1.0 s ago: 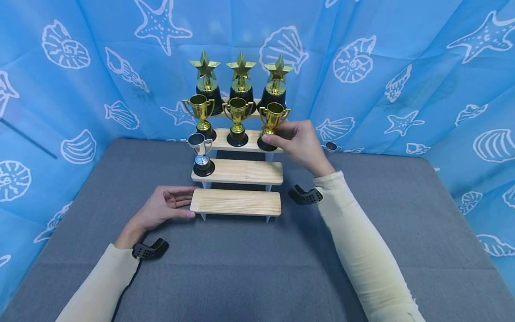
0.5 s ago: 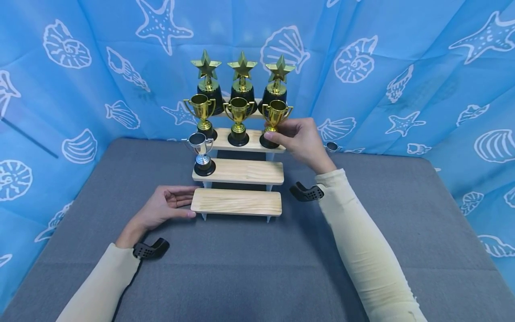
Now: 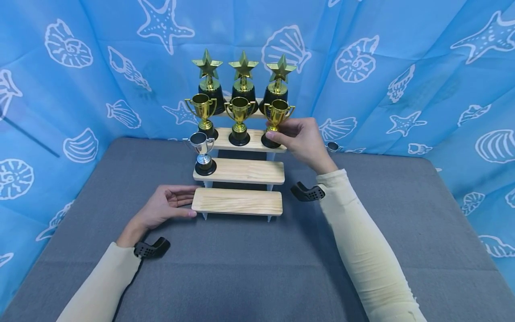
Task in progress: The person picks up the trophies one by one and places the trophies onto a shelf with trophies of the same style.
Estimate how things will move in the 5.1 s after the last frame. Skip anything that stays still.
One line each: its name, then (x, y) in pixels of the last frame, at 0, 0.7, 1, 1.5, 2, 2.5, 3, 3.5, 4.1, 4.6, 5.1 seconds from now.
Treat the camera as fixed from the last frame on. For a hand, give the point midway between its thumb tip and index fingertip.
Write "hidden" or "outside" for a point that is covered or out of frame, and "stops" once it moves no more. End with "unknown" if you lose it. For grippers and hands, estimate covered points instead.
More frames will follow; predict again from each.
right hand: (271, 130) (272, 130) (274, 130) (281, 131) (297, 142) (314, 145) (337, 139) (348, 138) (340, 144) stops

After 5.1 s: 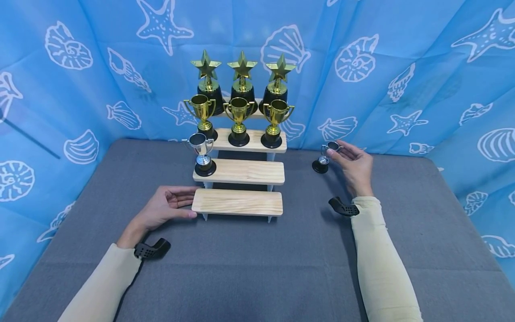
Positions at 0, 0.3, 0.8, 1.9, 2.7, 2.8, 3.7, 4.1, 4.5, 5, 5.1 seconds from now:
small silver cup trophy with black base: (325, 157) (325, 157) (325, 157) (325, 157) (325, 157) (324, 155) (322, 146) (320, 145) (315, 145) (303, 151) (301, 152)
right hand: (337, 146) (334, 150) (330, 156) (326, 160) (326, 160) (326, 159) (322, 150) (319, 148) (313, 149) (302, 156) (300, 157)

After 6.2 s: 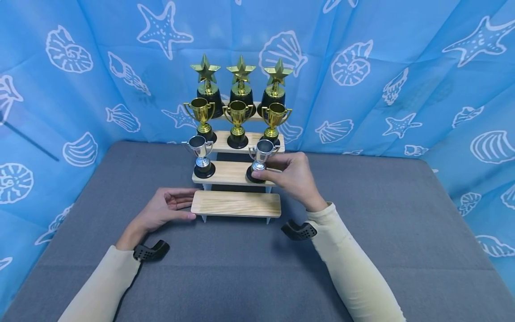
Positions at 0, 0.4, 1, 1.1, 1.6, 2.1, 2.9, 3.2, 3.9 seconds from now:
small silver cup trophy with black base: (260, 161) (247, 160) (237, 159) stops
right hand: (260, 168) (247, 166) (237, 165) (236, 165) (235, 166) (235, 167) (246, 165) (254, 167) (285, 167)

